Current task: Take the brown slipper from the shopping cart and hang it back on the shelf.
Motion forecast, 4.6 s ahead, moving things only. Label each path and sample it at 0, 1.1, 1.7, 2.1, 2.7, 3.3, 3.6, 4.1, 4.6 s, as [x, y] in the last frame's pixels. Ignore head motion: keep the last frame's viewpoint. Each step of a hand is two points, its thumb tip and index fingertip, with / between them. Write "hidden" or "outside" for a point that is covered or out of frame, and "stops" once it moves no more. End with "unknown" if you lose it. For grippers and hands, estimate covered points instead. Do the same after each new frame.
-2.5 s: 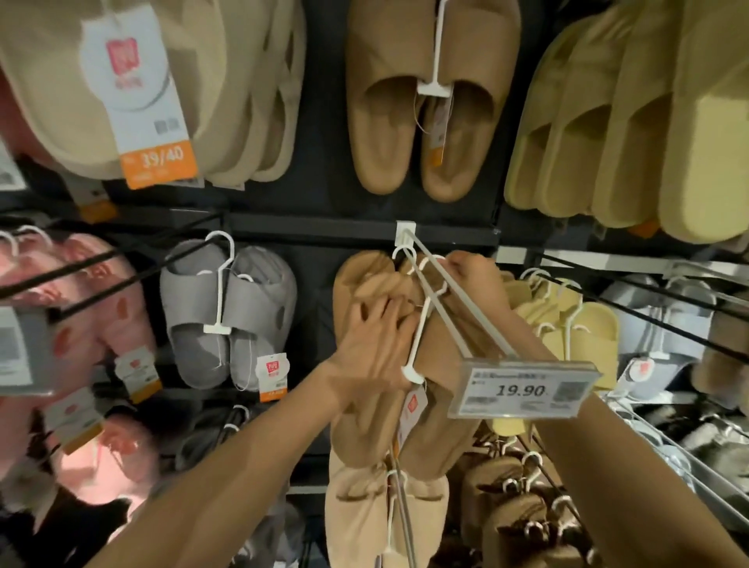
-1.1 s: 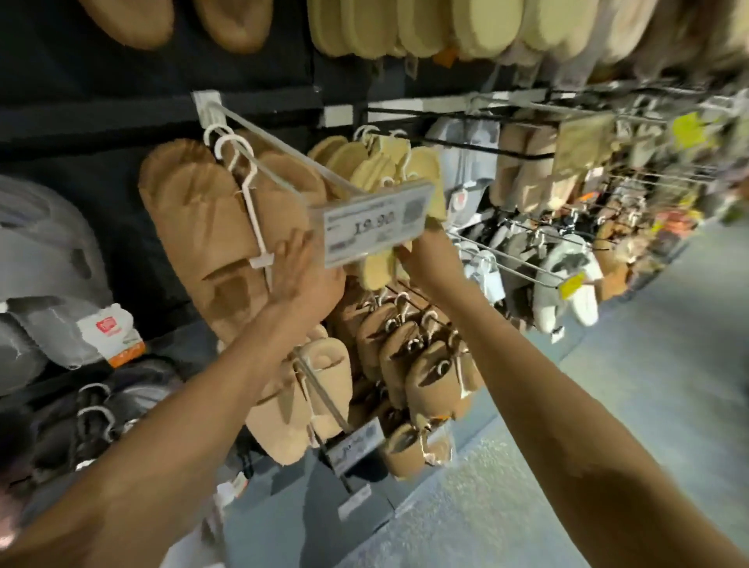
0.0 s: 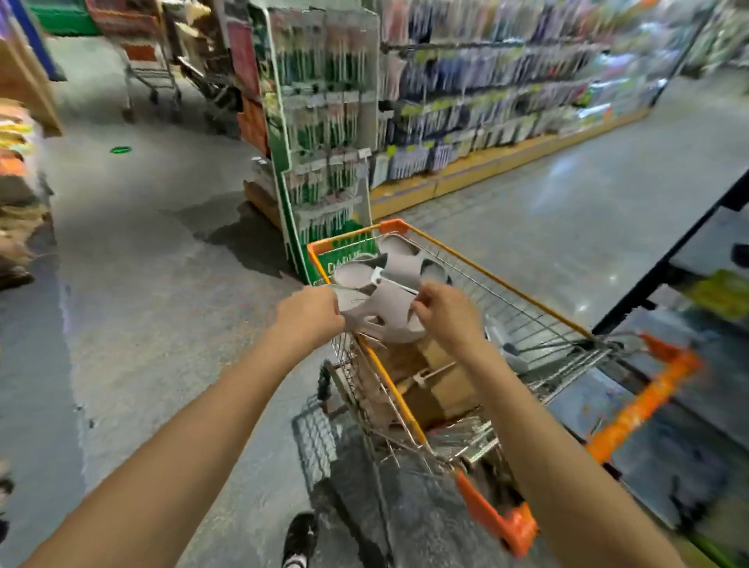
brown slipper pair: [424, 377] [445, 367] [452, 364] [500, 323] [586, 275] outside hidden hidden hidden
left hand: [335, 312]/[329, 318] [448, 351]/[451, 350] [445, 363]/[475, 347] [484, 333]/[521, 302] [570, 287]/[624, 232] outside unknown
right hand: [414, 300]/[415, 305] [481, 356]/[490, 353] [495, 344]/[496, 348] [548, 294]/[547, 300] [668, 203]/[678, 224] unknown

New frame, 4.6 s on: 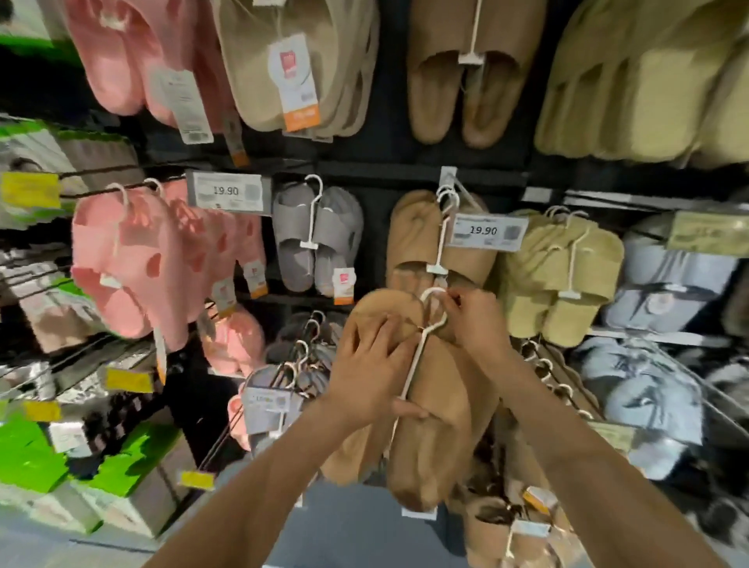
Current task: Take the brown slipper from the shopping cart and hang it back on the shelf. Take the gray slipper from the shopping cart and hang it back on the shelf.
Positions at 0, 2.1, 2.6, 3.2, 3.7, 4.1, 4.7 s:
brown slipper pair: [405, 396] [444, 277] stops
left hand: [428, 415]/[405, 350] [511, 326]/[518, 296] outside unknown
right hand: [436, 287]/[446, 302] [552, 263]/[563, 251] outside unknown

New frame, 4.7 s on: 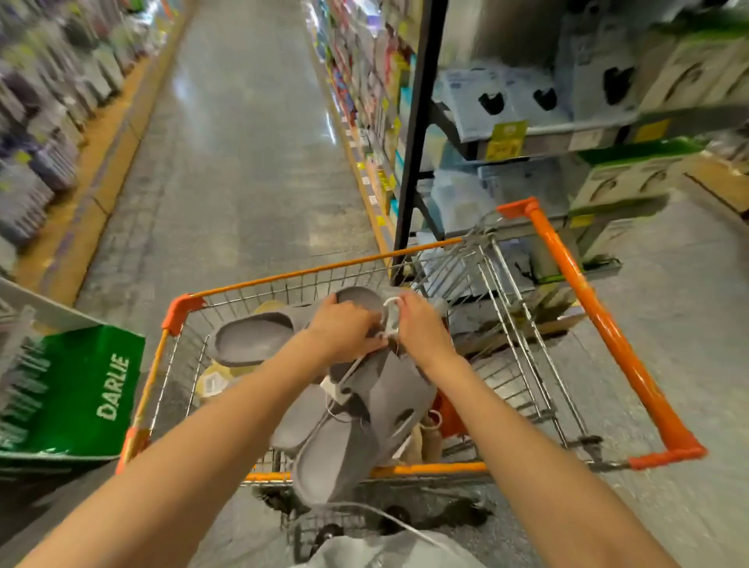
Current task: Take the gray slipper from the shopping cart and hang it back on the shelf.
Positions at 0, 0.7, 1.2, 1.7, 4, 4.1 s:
gray slipper pair: [357, 398] [634, 407] outside hidden hidden hidden
left hand: [390, 336]/[374, 329] [724, 391]/[681, 351] unknown
right hand: [400, 300]/[398, 301] outside unknown

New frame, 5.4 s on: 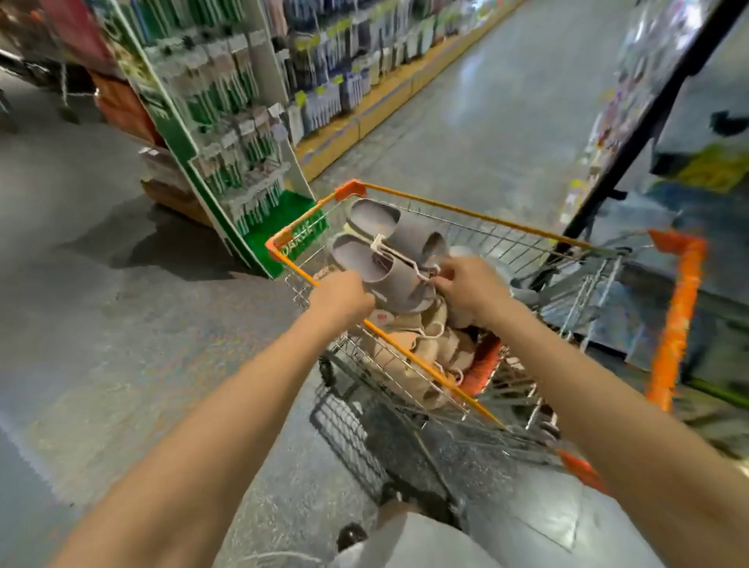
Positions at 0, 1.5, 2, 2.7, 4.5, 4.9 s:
gray slipper pair: [390, 255] [398, 230] [472, 205] outside hidden hidden
left hand: [366, 295]/[356, 307] [441, 251]/[436, 231] [502, 203]/[506, 189] unknown
right hand: [430, 278]/[438, 281] [439, 219]/[439, 219] [510, 164]/[513, 170] unknown

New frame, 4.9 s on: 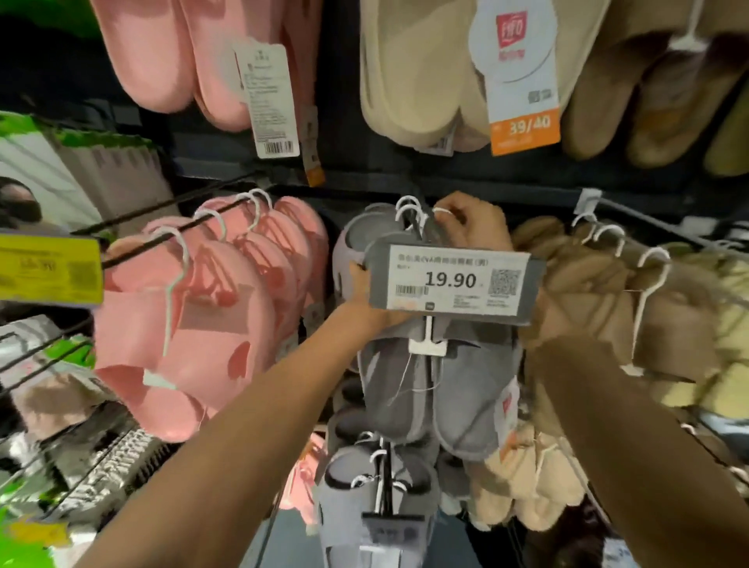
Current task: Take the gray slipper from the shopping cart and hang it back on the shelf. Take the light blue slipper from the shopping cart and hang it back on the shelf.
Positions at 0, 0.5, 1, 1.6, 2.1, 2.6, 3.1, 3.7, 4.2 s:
gray slipper pair: [435, 351] [391, 338] [386, 322] stops

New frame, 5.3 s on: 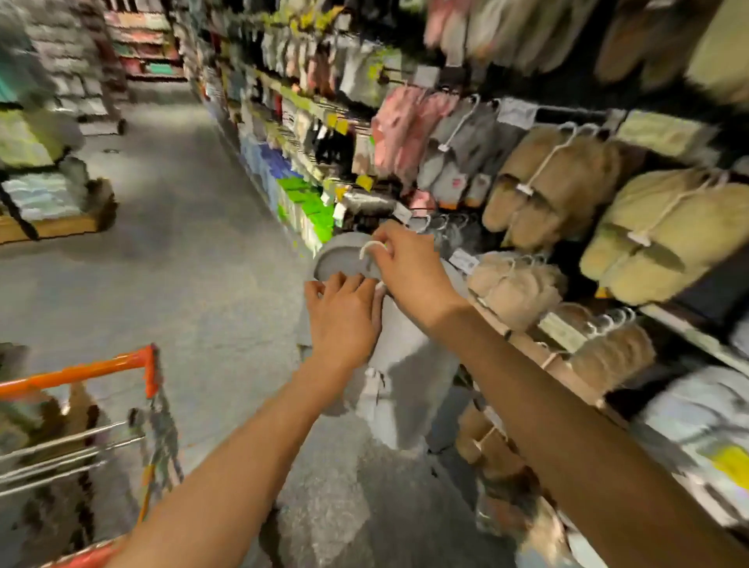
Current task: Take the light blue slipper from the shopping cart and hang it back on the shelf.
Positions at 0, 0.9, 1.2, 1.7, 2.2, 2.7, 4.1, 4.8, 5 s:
light blue slipper pair: [386, 345] outside outside outside outside outside hidden hidden hidden
left hand: [374, 290]/[368, 311] outside outside outside outside outside [274, 463]/[242, 468] outside outside
right hand: [373, 239]/[371, 242] outside outside outside outside outside [347, 421]/[343, 398] outside outside

